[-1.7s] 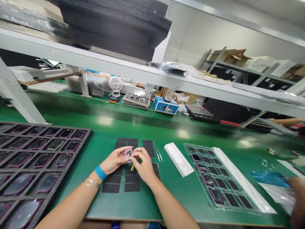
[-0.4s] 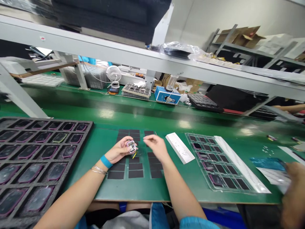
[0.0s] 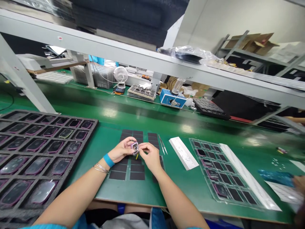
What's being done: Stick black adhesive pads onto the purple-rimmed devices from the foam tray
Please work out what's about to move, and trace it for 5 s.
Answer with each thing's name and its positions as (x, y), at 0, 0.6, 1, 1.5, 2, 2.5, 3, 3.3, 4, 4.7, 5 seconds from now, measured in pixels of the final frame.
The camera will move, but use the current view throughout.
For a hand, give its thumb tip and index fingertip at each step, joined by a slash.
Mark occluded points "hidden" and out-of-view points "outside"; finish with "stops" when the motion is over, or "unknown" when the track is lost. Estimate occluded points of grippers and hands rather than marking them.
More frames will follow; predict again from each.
purple-rimmed device with yellow battery: (135, 147) (132, 143) (136, 150) (137, 153) (136, 156) (135, 153) (135, 153) (135, 152) (133, 151) stops
black adhesive pad: hidden hidden hidden hidden hidden hidden (143, 157) (142, 156) (136, 149) stops
left hand: (135, 152)/(135, 142) (132, 145)/(133, 137) (135, 153)/(138, 145) (136, 154)/(139, 148) (139, 154)/(140, 151) (138, 150)/(138, 148) stops
right hand: (139, 149)/(138, 151) (141, 146)/(141, 142) (143, 151)/(141, 148) (142, 148)/(141, 143) (140, 148)/(136, 146) (144, 158)/(141, 159) (142, 160)/(140, 160) (143, 158)/(141, 160) (136, 150)/(139, 150) (135, 153)/(138, 148) (136, 151)/(139, 146)

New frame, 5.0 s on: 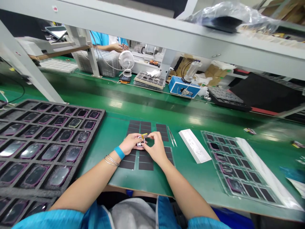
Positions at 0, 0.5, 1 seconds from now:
right hand: (144, 142)/(147, 137) (148, 137)/(146, 138) (143, 142)/(140, 141)

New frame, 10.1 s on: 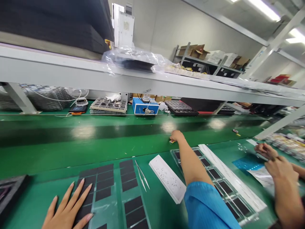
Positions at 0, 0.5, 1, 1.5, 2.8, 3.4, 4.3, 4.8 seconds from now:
purple-rimmed device with yellow battery: (172, 139) (113, 186) (84, 210) (83, 217) (86, 214) (87, 212) (80, 204) (94, 223)
left hand: (88, 211)/(91, 188) (97, 215)/(98, 180) (80, 220)/(91, 192) outside/(86, 204) (82, 225)/(89, 197) (83, 227)/(89, 197) (77, 213)/(80, 190) (94, 224)/(100, 204)
right hand: (169, 133)/(171, 133) (111, 184)/(115, 170) (91, 214)/(92, 212) (87, 223)/(84, 225) (161, 168)/(160, 169) (97, 211)/(96, 211) (91, 222)/(95, 212) (99, 206)/(93, 207)

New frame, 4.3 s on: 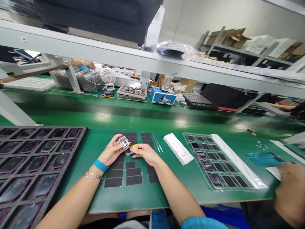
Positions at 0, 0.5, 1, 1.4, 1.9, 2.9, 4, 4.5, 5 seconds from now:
purple-rimmed device with yellow battery: (124, 142) (132, 153) (126, 140) (128, 141) (128, 141) (131, 148) stops
left hand: (124, 144)/(122, 136) (132, 153)/(133, 147) (128, 137)/(128, 136) (129, 138)/(128, 136) (128, 138)/(128, 136) (136, 144)/(134, 143) stops
right hand: (131, 151)/(130, 150) (135, 145)/(131, 145) (137, 143)/(134, 145) (136, 145)/(134, 145) (135, 145)/(134, 147) (132, 147)/(135, 146) (135, 144)/(138, 146) (134, 146)/(137, 145) (134, 147)/(135, 143)

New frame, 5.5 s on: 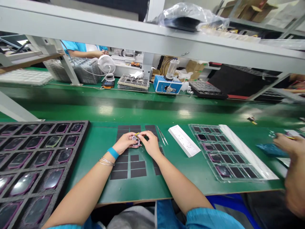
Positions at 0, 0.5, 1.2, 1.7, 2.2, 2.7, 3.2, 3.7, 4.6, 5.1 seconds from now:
purple-rimmed device with yellow battery: (135, 139) (134, 139) (137, 139) (137, 139) (130, 134) (118, 162) outside hidden hidden hidden
left hand: (140, 142)/(139, 136) (136, 137)/(137, 133) (141, 143)/(143, 140) (141, 141)/(143, 138) (134, 139)/(133, 126) (123, 163)/(121, 151) outside outside (149, 148)/(151, 135) unknown
right hand: (140, 135)/(139, 136) (136, 141)/(133, 140) (134, 146)/(133, 136) (134, 146)/(133, 135) (142, 134)/(141, 131) (139, 139)/(138, 135) (132, 148)/(132, 140) (130, 146)/(130, 139) (202, 116)/(199, 115) (221, 112)/(223, 110)

